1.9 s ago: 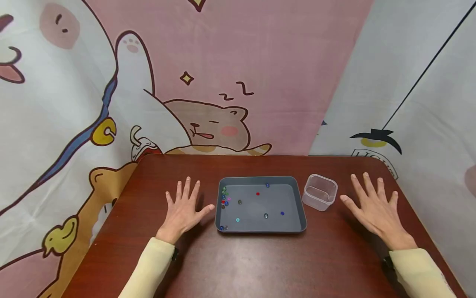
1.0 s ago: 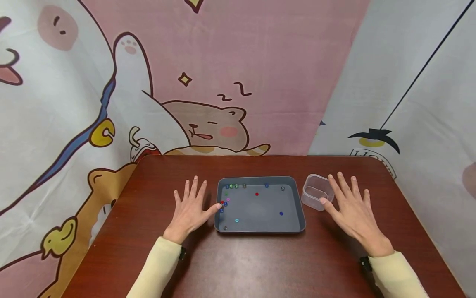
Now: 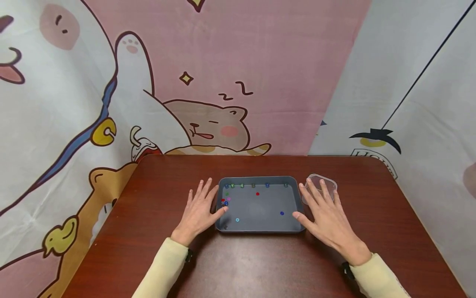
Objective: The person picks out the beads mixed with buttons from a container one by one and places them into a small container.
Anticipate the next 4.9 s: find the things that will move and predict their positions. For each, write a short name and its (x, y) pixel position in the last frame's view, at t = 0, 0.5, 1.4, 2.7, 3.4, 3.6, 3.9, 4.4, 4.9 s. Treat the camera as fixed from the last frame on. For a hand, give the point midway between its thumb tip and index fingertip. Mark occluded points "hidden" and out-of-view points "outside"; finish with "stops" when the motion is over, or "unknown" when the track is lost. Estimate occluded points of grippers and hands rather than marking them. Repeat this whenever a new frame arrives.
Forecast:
blue glass bead: (226, 204) (226, 204) (226, 204) (226, 204) (227, 203) (227, 203) (231, 198) (240, 184) (257, 179)
left hand: (227, 198) (228, 204) (228, 213) (228, 213) unknown
right hand: (303, 200) (281, 203) (242, 197) (231, 204) (230, 206) (231, 205) (234, 198) (244, 186) (262, 182)

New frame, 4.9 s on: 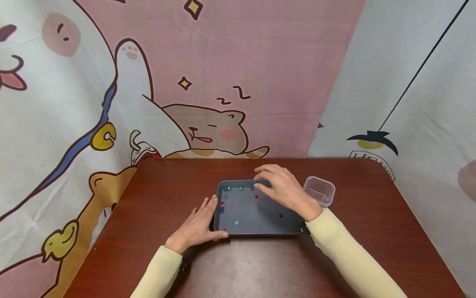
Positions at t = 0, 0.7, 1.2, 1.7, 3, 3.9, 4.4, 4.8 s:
blue glass bead: (255, 182) (288, 180) (310, 181) (320, 184) hidden (324, 200) stops
right hand: (260, 185) (294, 183) (315, 185) (327, 187) (314, 185) (257, 194) (237, 200) (233, 205)

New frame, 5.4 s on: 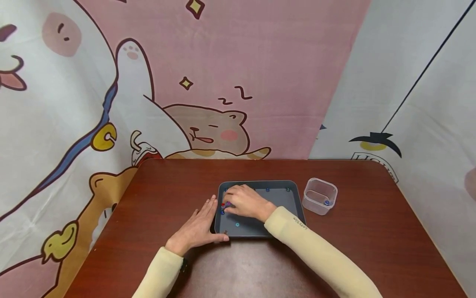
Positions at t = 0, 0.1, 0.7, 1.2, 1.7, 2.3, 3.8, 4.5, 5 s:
blue glass bead: (222, 212) (222, 212) (222, 212) (223, 211) (223, 210) (223, 203) (269, 179) (303, 177) (317, 183)
right hand: (229, 208) (229, 208) (228, 212) (227, 213) (226, 212) (227, 204) (276, 182) (310, 180) (325, 186)

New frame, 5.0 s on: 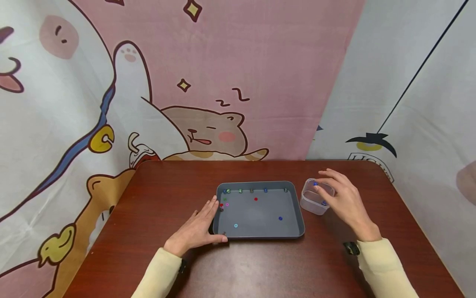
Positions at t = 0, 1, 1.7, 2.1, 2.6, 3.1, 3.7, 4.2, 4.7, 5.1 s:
blue glass bead: (315, 183) (321, 192) (314, 194) stops
right hand: (322, 187) (327, 193) (326, 190) (311, 188) (286, 193) (273, 193) (269, 193) (268, 193) (270, 196) (271, 199)

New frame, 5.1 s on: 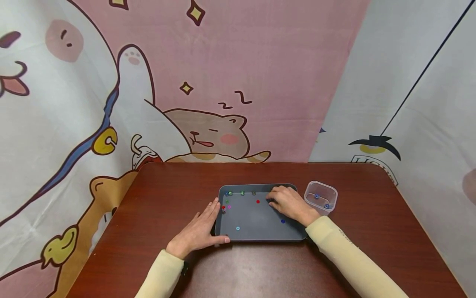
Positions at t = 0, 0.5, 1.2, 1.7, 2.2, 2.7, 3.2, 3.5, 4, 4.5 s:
blue glass bead: (269, 199) (269, 201) (279, 195) (294, 189) (311, 187) (323, 189) (326, 193) (326, 194) (318, 196) (309, 198)
right hand: (273, 202) (273, 203) (283, 197) (300, 190) (317, 190) (329, 192) (332, 195) (332, 196) (331, 196) (318, 192)

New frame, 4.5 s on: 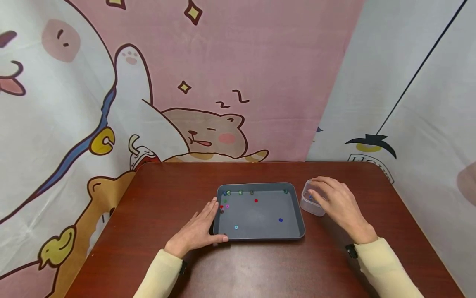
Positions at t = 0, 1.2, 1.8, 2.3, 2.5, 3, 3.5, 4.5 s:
right hand: (316, 190) (273, 193) (263, 189) (254, 189) (249, 192) (244, 196) stops

